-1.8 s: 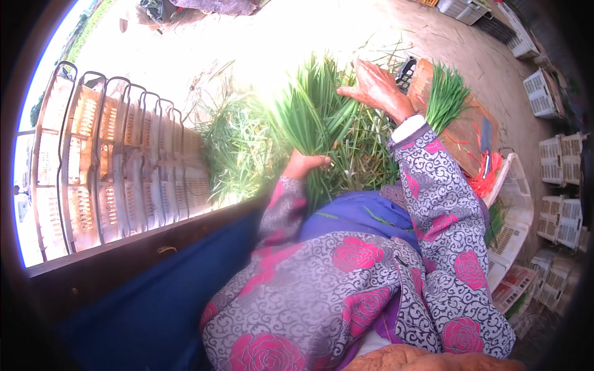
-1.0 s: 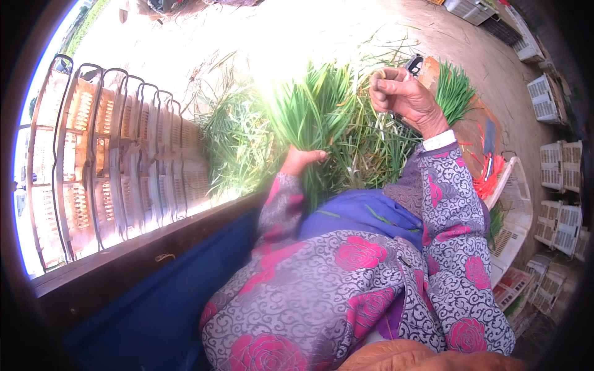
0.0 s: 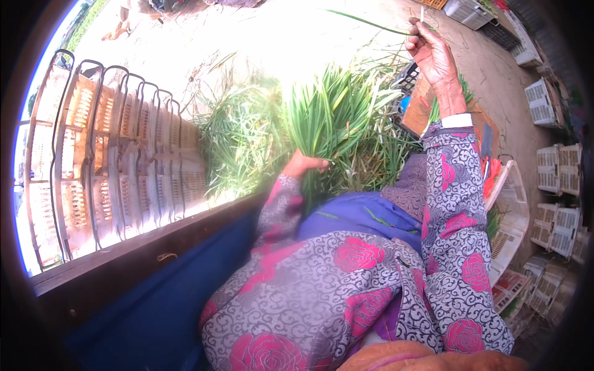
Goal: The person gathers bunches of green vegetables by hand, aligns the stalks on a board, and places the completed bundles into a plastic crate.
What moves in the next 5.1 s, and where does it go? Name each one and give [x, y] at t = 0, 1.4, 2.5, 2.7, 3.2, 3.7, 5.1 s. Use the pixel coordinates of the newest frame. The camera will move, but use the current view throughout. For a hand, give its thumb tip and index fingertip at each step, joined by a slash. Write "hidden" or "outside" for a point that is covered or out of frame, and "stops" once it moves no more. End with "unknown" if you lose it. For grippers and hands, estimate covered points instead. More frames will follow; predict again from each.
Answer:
large bunch of green stalks: [324, 122] [315, 122] [322, 119] [327, 124] [321, 123] [332, 125] [336, 124]
a few loose green stalks: [385, 28] [359, 96] [391, 83] [414, 44] [358, 112] [394, 73] [385, 80]
left hand: [328, 162]/[329, 149] [331, 153]/[330, 142] [334, 156]/[334, 132] [332, 163]/[332, 139] [335, 161]/[335, 137] [335, 162]/[335, 146] [337, 164]/[337, 149]
right hand: [423, 25]/[411, 22] [351, 98]/[348, 93] [367, 77]/[360, 79] [433, 32]/[425, 28] [349, 100]/[353, 94] [423, 66]/[416, 67] [385, 57]/[391, 57]

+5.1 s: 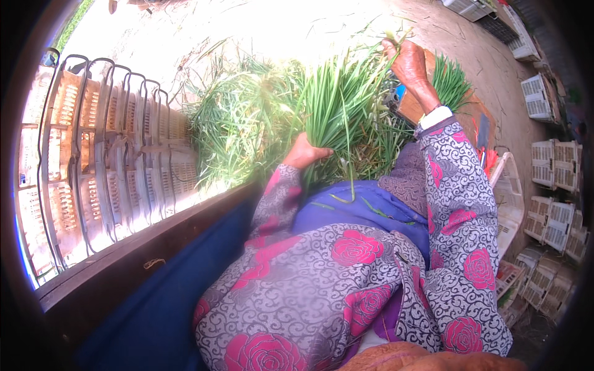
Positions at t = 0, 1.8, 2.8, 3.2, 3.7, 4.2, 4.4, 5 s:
large bunch of green stalks: [331, 111] [281, 109] [298, 107] [268, 114] [314, 102] [344, 91] [353, 95] [310, 111]
left hand: [332, 153]/[332, 137] [280, 121]/[295, 115] [291, 130]/[298, 127] [265, 128]/[272, 128] [321, 133]/[318, 122] [346, 139]/[328, 107] [289, 98]/[286, 97] [314, 138]/[317, 136]
right hand: [383, 43]/[389, 43] [354, 125]/[354, 121] [396, 65]/[385, 63] [433, 71]/[426, 71] [341, 97]/[316, 97] [329, 105]/[324, 99] [343, 105]/[335, 101] [363, 96]/[370, 87]

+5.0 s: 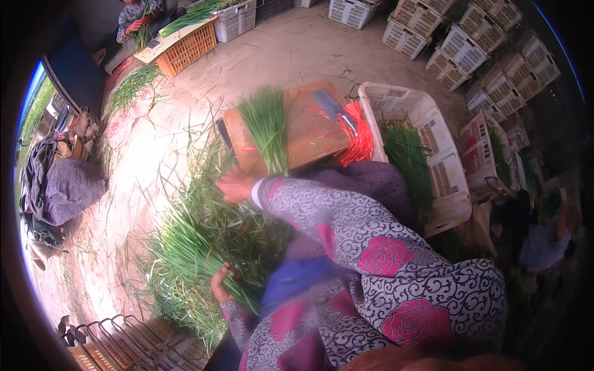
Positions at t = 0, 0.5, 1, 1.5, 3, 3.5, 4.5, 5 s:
large bunch of green stalks: [202, 257] [199, 258] [200, 259] [204, 252] [205, 246] [201, 254] [201, 252] [204, 241]
left hand: [223, 270]/[225, 265] [222, 267]/[227, 262] [223, 266]/[228, 261] [230, 268]/[233, 265] [236, 264]/[231, 251] [224, 268]/[227, 255] [224, 261]/[230, 259] [238, 259]/[230, 247]
right hand: [225, 199]/[223, 187] [261, 216]/[260, 212] [261, 262]/[261, 255] [302, 141]/[301, 138] [231, 165]/[233, 157] [203, 218]/[200, 207] [255, 293]/[248, 290] [199, 195]/[203, 174]

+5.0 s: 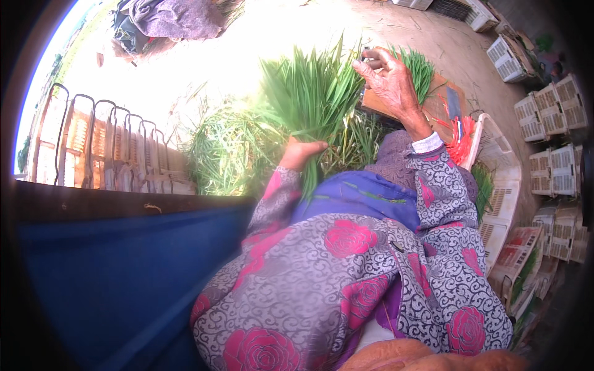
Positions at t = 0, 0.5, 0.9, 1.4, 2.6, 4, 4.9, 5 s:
large bunch of green stalks: [309, 109] [302, 113] [286, 113] [307, 115] [289, 120] [298, 116] [270, 119] [274, 120]
small bunch of green stalks: hidden hidden hidden hidden hidden [368, 119] [355, 116] [354, 117]
left hand: [325, 144]/[324, 131] [316, 143]/[317, 145] [305, 139]/[307, 140] [315, 148]/[318, 137] [297, 148]/[299, 143] [312, 144]/[317, 127] [290, 142]/[291, 125] [291, 142]/[292, 125]
right hand: [359, 65]/[366, 59] [378, 72]/[372, 77] [444, 60]/[436, 58] [350, 63]/[348, 58] [460, 44]/[455, 47] [385, 78]/[374, 75] [338, 74]/[337, 73] [343, 72]/[342, 72]

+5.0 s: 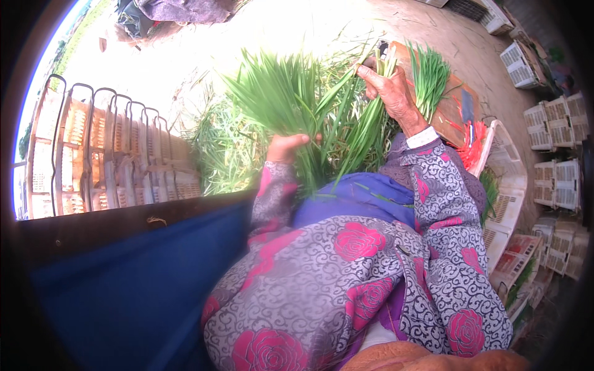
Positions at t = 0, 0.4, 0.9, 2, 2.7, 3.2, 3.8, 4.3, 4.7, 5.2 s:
large bunch of green stalks: [286, 111] [249, 115] [307, 100] [311, 105] [301, 109] [294, 113] [285, 114] [306, 102] [306, 105] [300, 109]
small bunch of green stalks: [371, 116] [394, 116] [359, 133] [360, 136] [348, 136] [337, 158] [396, 125] [354, 135] [384, 126] [382, 133]
left hand: [302, 136]/[304, 118] [278, 130]/[279, 111] [332, 120]/[326, 102] [323, 129]/[319, 123] [325, 127]/[320, 111] [315, 127]/[313, 119] [296, 131]/[294, 128] [326, 122]/[321, 106] [326, 128]/[318, 110] [314, 132]/[313, 122]
right hand: [364, 68]/[362, 67] [380, 88]/[383, 84] [339, 115]/[334, 106] [338, 116]/[337, 113] [332, 97]/[331, 99] [334, 150]/[319, 141] [416, 91]/[398, 92] [334, 106]/[335, 104] [363, 91]/[369, 81] [368, 105]/[364, 100]

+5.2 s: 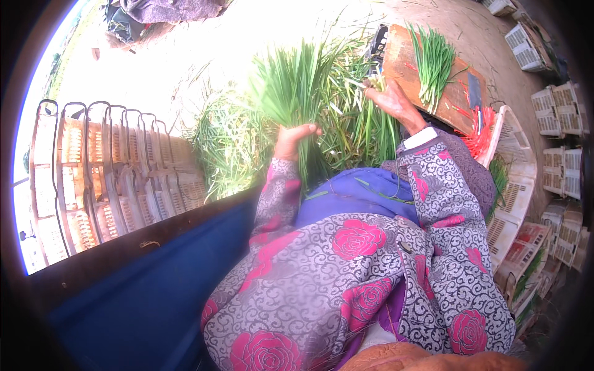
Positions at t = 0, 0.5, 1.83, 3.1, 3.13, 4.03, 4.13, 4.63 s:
large bunch of green stalks: [295, 102] [291, 107] [282, 110] [254, 104] [259, 100] [277, 105] [277, 103] [284, 111]
small bunch of green stalks: [382, 122] [375, 113] [369, 97] [344, 108] [341, 107] [338, 123] [337, 124] [360, 100]
left hand: [311, 125]/[310, 114] [298, 128]/[306, 122] [292, 138]/[303, 116] [287, 113]/[283, 104] [292, 111]/[287, 100] [306, 119]/[296, 102] [306, 119]/[294, 101] [298, 133]/[303, 126]
right hand: [365, 94]/[362, 89] [362, 65]/[359, 72] [371, 37]/[371, 43] [321, 68]/[324, 71] [315, 74]/[317, 76] [308, 96]/[311, 91] [307, 103]/[308, 97] [343, 56]/[341, 53]

